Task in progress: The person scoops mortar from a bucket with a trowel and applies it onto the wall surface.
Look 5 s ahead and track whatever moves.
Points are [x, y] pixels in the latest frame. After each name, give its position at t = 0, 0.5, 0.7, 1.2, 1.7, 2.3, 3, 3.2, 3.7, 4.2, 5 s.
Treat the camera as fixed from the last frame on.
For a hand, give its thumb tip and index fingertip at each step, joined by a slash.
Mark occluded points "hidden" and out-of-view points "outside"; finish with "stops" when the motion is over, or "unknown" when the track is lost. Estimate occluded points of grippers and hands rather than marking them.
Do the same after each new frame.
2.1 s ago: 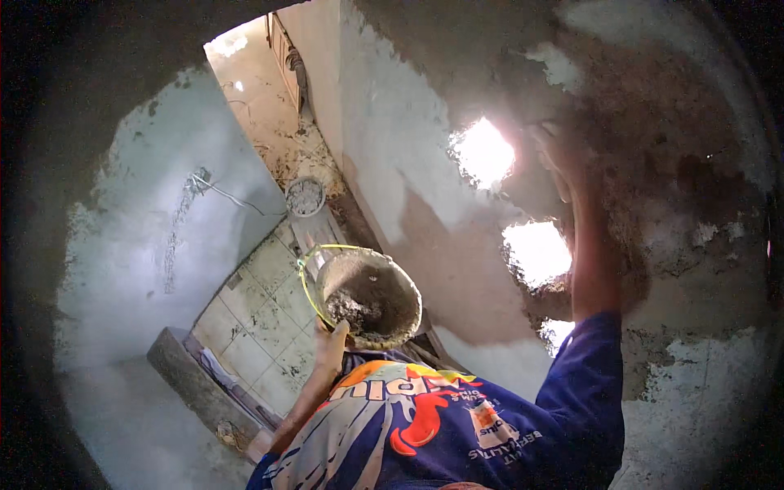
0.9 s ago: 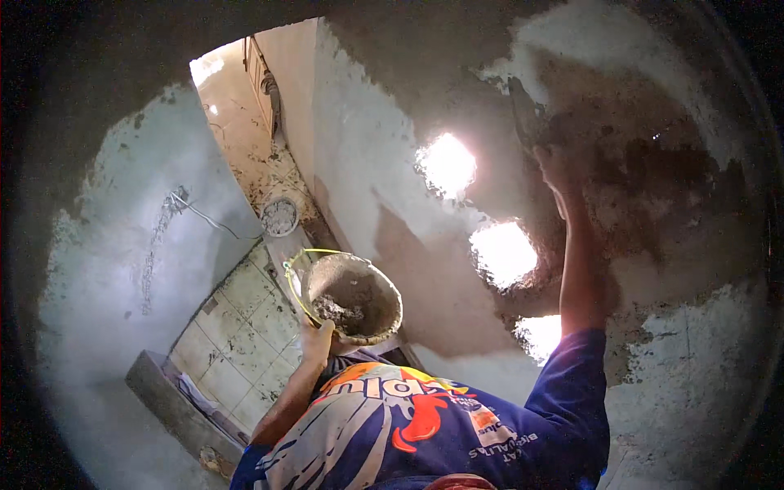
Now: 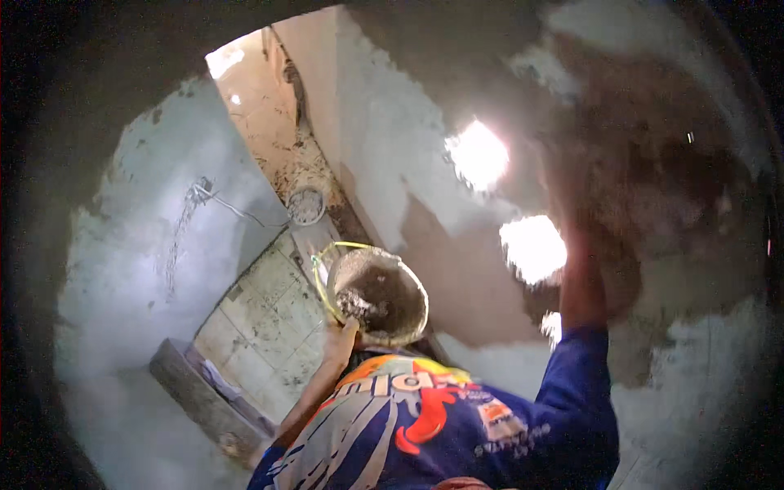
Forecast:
mortar-caked orange bucket with yellow handle: [376, 296] [410, 313] [413, 321] [391, 305] [390, 302] [430, 318] [421, 296] [399, 314] [418, 311] [479, 316] [377, 320]
pointed steel trowel with wooden handle: [539, 129] [442, 289] [423, 323] [408, 322] [432, 320] [456, 317] [427, 319] [469, 308] [531, 299] [449, 334] [590, 300]
left hand: [353, 324]/[343, 310] [385, 334]/[375, 326] [391, 342]/[382, 332] [371, 334]/[363, 318] [362, 327]/[353, 322] [411, 310]/[409, 300] [376, 312]/[372, 297] [358, 323]/[351, 317] [384, 311]/[380, 305] [458, 321]/[458, 321] [347, 334]/[339, 327]
right hand: [521, 165]/[518, 165] [460, 306]/[461, 306] [439, 330]/[440, 329] [440, 335]/[446, 335] [560, 275]/[559, 272] [467, 339]/[469, 340] [461, 344]/[465, 343] [518, 345]/[509, 345] [544, 336]/[542, 332] [456, 354]/[456, 352] [563, 301]/[562, 299]

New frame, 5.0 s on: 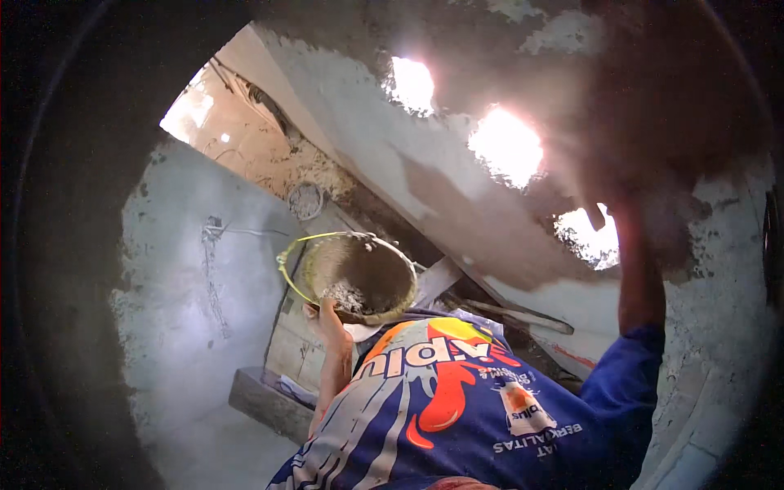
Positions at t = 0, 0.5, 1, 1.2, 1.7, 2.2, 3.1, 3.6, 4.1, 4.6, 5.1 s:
mortar-caked orange bucket with yellow handle: [358, 278] [381, 260] [398, 256] [398, 255] [400, 253] [389, 239] [313, 276] [328, 262] [361, 227] [328, 219] [303, 281]
pointed steel trowel with wooden handle: [576, 184] [419, 258] [410, 246] [413, 276] [438, 244] [396, 274] [411, 67] [413, 210] [391, 262] [332, 225] [568, 34]
left hand: [332, 300]/[324, 295] [341, 270]/[336, 266] [372, 259]/[368, 253] [378, 261]/[371, 249] [380, 266]/[374, 260] [365, 261]/[363, 249] [297, 311]/[287, 305] [303, 279]/[297, 276] [342, 252]/[337, 251] [288, 260]/[278, 252] [284, 301]/[279, 298]
right hand: [539, 195]/[541, 194] [451, 283]/[452, 279] [433, 270]/[433, 262] [444, 290]/[444, 283] [456, 267]/[455, 262] [425, 305]/[420, 297] [389, 138]/[392, 137] [436, 218]/[441, 221] [408, 277]/[413, 275] [378, 252]/[388, 242] [534, 134]/[535, 136]

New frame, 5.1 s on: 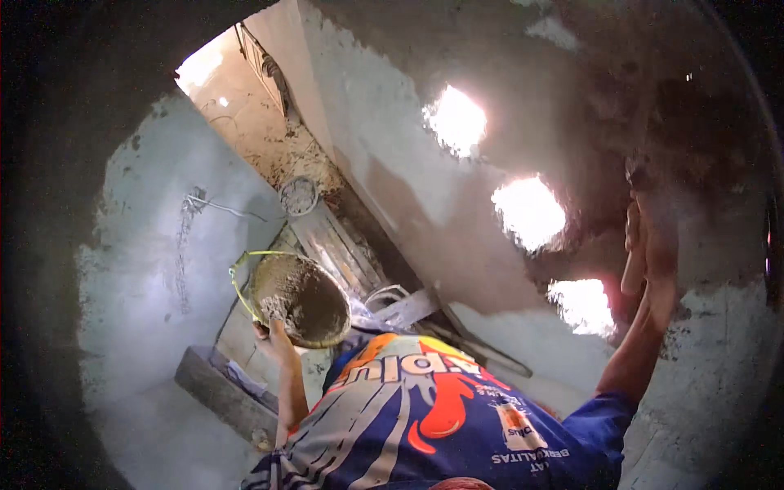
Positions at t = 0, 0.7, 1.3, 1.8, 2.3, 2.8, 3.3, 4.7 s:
mortar-caked orange bucket with yellow handle: [300, 301] [411, 276] [425, 287] [386, 285] [316, 284] [293, 295] [311, 295] [342, 303]
pointed steel trowel with wooden handle: [638, 147] [397, 302] [439, 277] [370, 309] [392, 272] [608, 177] [514, 169] [594, 283]
left hand: [277, 319]/[272, 314] [367, 286]/[363, 285] [399, 290]/[391, 296] [357, 301]/[352, 299] [285, 303]/[281, 305] [265, 310]/[260, 307] [276, 312]/[273, 306] [304, 310]/[297, 298]
right hand: [577, 228]/[573, 224] [429, 322]/[429, 303] [450, 298]/[451, 286] [404, 347]/[400, 343] [419, 309]/[434, 303] [559, 249]/[560, 248] [521, 199]/[527, 197] [580, 279]/[577, 272]

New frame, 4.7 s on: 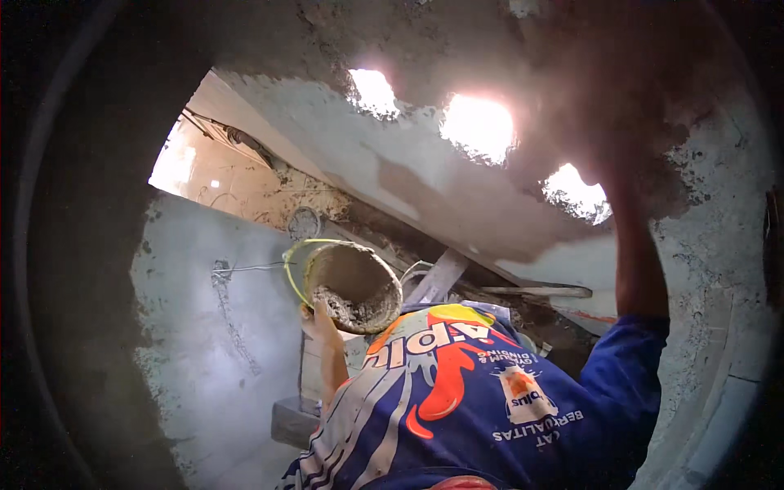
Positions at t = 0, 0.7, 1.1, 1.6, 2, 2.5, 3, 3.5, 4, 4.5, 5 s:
mortar-caked orange bucket with yellow handle: [350, 287] [386, 231] [374, 227] [363, 268] [368, 247] [377, 229] [383, 211] [351, 257] [349, 273] [270, 176] [329, 204]
pointed steel trowel with wooden handle: [557, 153] [403, 258] [386, 252] [596, 95] [426, 223] [393, 265] [386, 238] [574, 177] [509, 238] [524, 296] [504, 308]
left hand: [318, 305]/[311, 297] [367, 249]/[361, 256] [330, 264]/[320, 258] [329, 285]/[325, 297] [338, 263]/[334, 269] [356, 254]/[349, 255] [337, 262]/[320, 248] [312, 283]/[304, 277] [317, 292]/[313, 291] [258, 199]/[262, 204] [367, 325]/[360, 326]
right hand: [538, 155]/[535, 152] [426, 271]/[425, 267] [438, 282]/[434, 280] [605, 155]/[599, 149] [466, 238]/[465, 229] [417, 280]/[416, 275] [415, 268]/[412, 261] [563, 222]/[551, 207] [533, 266]/[532, 268] [533, 317]/[537, 324] [513, 330]/[521, 333]

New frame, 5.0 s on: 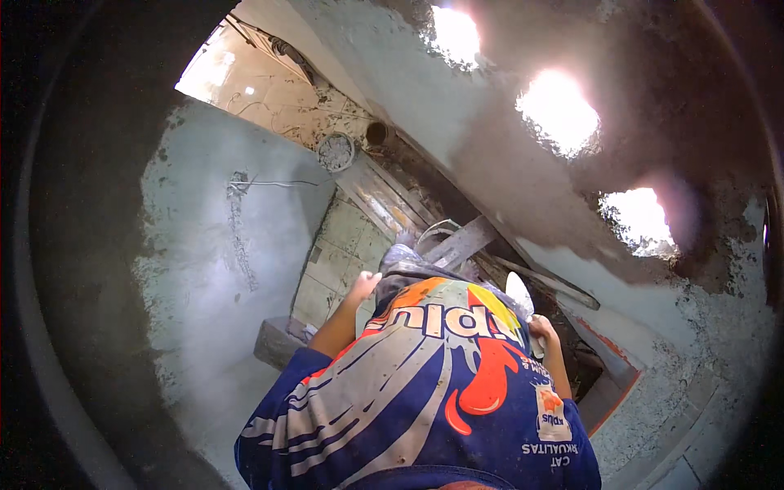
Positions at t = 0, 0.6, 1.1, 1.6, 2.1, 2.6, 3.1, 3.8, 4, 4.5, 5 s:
pointed steel trowel with wooden handle: [521, 300] [539, 281] [524, 271] [462, 238] [457, 279] [444, 279] [454, 266] [460, 260] [483, 273] [519, 326] [530, 340]
grey bucket full of mortar: [336, 152] [336, 152] [336, 152] [336, 152] [336, 152] [346, 155] [363, 158] [374, 176] stops
left hand: [384, 272]/[376, 269] [394, 245]/[390, 241] [368, 263]/[366, 265] [365, 186]/[363, 188] [344, 143]/[334, 141] [335, 143]/[324, 142] [358, 157]/[356, 166] [371, 188]/[362, 183] [394, 205]/[390, 198] [393, 246]/[391, 240] [397, 251]/[395, 246]
right hand: [522, 325]/[526, 330] [541, 311]/[542, 314] [522, 290]/[520, 294] [467, 273]/[469, 271] [453, 300]/[457, 303] [435, 294]/[441, 298] [441, 284]/[444, 286] [450, 278]/[452, 282] [470, 298]/[472, 302] [501, 328]/[500, 331] [508, 345]/[508, 348]

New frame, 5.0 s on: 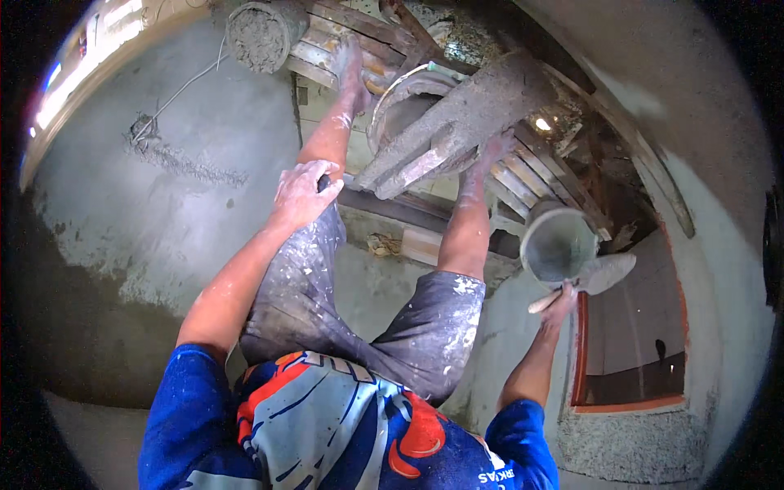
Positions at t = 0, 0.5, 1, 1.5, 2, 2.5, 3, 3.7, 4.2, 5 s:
pointed steel trowel with wooden handle: [600, 276] [478, 333] [191, 222] [194, 173] [181, 178] [177, 175] [171, 173] [172, 168] [167, 189] [268, 328]
white water bucket: [559, 244] [500, 250] [219, 89] [215, 105] [199, 99] [193, 98] [186, 97] [188, 93] [187, 102] [223, 152]
left hand: [336, 183]/[332, 167] [413, 228]/[409, 185] [299, 155]/[321, 156] [273, 150]/[298, 155] [263, 143]/[278, 144] [250, 137]/[269, 142] [242, 135]/[258, 139] [241, 132]/[261, 134] [243, 150]/[262, 152] [298, 205]/[308, 190]
right hand: [566, 279]/[567, 277] [445, 396]/[456, 394] [200, 226]/[197, 213] [201, 162]/[196, 144] [183, 154]/[183, 144] [181, 149]/[180, 141] [176, 147]/[175, 139] [180, 141]/[176, 134] [173, 163]/[169, 154] [289, 407]/[288, 393]

